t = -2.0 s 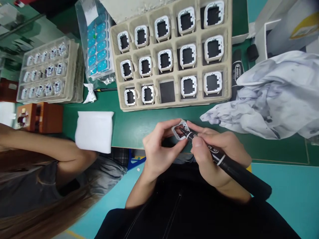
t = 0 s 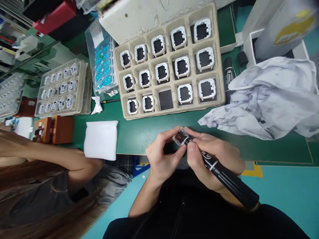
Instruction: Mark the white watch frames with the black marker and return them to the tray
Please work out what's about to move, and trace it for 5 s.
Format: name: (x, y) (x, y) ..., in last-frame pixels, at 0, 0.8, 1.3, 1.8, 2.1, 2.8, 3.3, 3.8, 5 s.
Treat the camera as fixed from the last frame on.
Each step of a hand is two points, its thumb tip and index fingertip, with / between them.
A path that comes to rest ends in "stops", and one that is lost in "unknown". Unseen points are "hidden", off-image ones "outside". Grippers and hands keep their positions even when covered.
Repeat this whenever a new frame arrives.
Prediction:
black marker: (217, 169) (226, 172) (227, 170) (227, 164) (229, 166) (238, 175) (218, 170) (216, 166) (216, 167)
white watch frame: (181, 136) (180, 139) (163, 110) hidden hidden hidden (164, 100) stops
white watch frame: (185, 94) (185, 94) (185, 94) (185, 94) (185, 94) (173, 110) (181, 134) stops
left hand: (185, 142)/(178, 129) (196, 147)/(178, 128) (173, 120)/(166, 97) (185, 104)/(182, 87) (187, 103)/(185, 88) (188, 128)/(176, 98) (192, 145)/(181, 123) (189, 144)/(180, 124) (189, 142)/(183, 126)
right hand: (185, 143)/(182, 151) (188, 151)/(190, 157) (197, 151)/(207, 140) (197, 148)/(210, 137) (201, 152)/(220, 135) (207, 156)/(222, 144) (187, 146)/(188, 146) (186, 143)/(187, 142) (186, 138)/(187, 143)

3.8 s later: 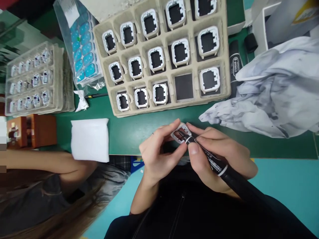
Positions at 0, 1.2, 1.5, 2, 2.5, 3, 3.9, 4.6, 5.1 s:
black marker: (224, 172) (224, 172) (226, 172) (231, 172) (257, 184) (260, 185) (243, 184) (231, 175) (230, 175)
white watch frame: (181, 133) (183, 133) (183, 134) (181, 134) (169, 115) (174, 105) (183, 89) stops
white watch frame: (209, 80) (209, 80) (209, 80) (209, 80) (209, 80) (209, 80) (188, 133) (183, 133) (184, 132)
left hand: (189, 142)/(179, 122) (190, 141)/(183, 123) (191, 142)/(182, 123) (190, 142)/(179, 120) (181, 123)/(174, 97) (200, 91)/(209, 73) (193, 140)/(189, 122) (188, 138)/(184, 122) (187, 136)/(185, 125)

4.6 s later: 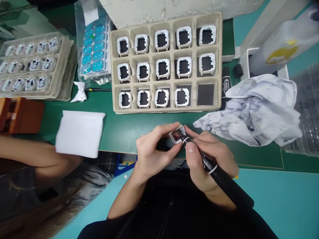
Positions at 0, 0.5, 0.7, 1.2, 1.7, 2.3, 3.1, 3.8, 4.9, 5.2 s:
black marker: (215, 171) (215, 172) (214, 171) (216, 172) (215, 169) (215, 169) (214, 169) (220, 170) (220, 175) (209, 174)
white watch frame: (178, 135) (179, 134) (178, 135) (177, 135) (177, 135) (177, 136) (176, 136) (176, 138) (169, 134) (214, 88)
left hand: (182, 141)/(180, 125) (180, 139)/(181, 128) (181, 140)/(180, 129) (181, 142)/(178, 126) (183, 143)/(179, 126) (182, 142)/(178, 126) (183, 143)/(177, 127) (194, 154)/(180, 128) (182, 148)/(169, 118) (210, 102)/(222, 77)
right hand: (187, 143)/(190, 149) (186, 143)/(188, 148) (186, 143)/(187, 148) (186, 144)/(188, 149) (186, 142)/(189, 147) (185, 142)/(188, 146) (185, 142)/(187, 146) (191, 144)/(193, 149) (194, 148)/(204, 144) (188, 146)/(191, 150)

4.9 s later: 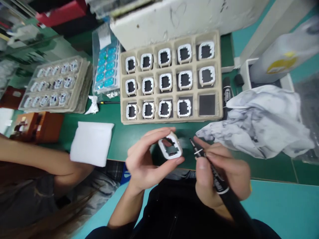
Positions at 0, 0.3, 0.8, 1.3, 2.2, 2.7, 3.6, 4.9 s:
black marker: (222, 189) (212, 187) (213, 190) (214, 190) (223, 190) (217, 185) (216, 187) (222, 188)
white watch frame: (170, 146) (212, 100) (206, 104) stops
white watch frame: (131, 87) (131, 87) (131, 87) (130, 87) (175, 144) (179, 146) (180, 147) (180, 149)
left hand: (183, 159)/(169, 132) (210, 113)/(219, 90) (139, 89)/(132, 73) (136, 95)/(124, 81) (187, 152)/(180, 129) (189, 156)/(184, 136) (185, 153)/(183, 138) (189, 158)/(180, 135)
right hand: (195, 159)/(204, 156) (189, 157)/(193, 162) (191, 159)/(194, 164) (191, 157)/(197, 164) (193, 157)/(196, 165) (188, 154)/(191, 161) (188, 154)/(187, 161) (188, 156)/(192, 160)

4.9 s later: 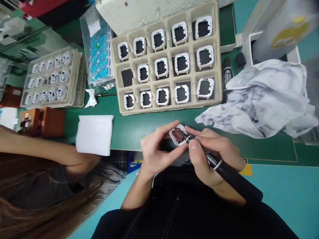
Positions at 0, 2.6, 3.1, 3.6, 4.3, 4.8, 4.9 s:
black marker: (220, 167) hidden hidden (239, 183) (212, 166) (213, 166) (212, 168)
white watch frame: (179, 135) (126, 78) stops
white watch frame: (143, 74) (169, 133) (167, 135) (167, 135) (176, 133) stops
left hand: (189, 144)/(179, 121) (167, 129)/(170, 126) (179, 145)/(172, 125) (180, 143)/(172, 124) (185, 139)/(176, 125) (185, 140)/(178, 127) (184, 140)/(179, 128)

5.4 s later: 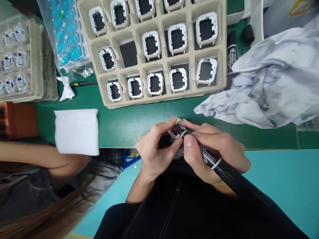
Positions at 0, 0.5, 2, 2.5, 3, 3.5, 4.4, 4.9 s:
black marker: (220, 168) (221, 168) hidden hidden hidden (224, 159) (219, 162) (221, 161)
white watch frame: (177, 129) (177, 129) hidden hidden (128, 51) stops
white watch frame: (151, 44) (151, 44) (151, 44) (147, 28) (175, 122) (179, 126) stops
left hand: (182, 133)/(176, 121) (182, 133)/(174, 121) (145, 48)/(141, 27) (141, 48)/(139, 15) (180, 134)/(170, 116) (184, 134)/(178, 117) (182, 134)/(178, 120) (181, 134)/(179, 120)

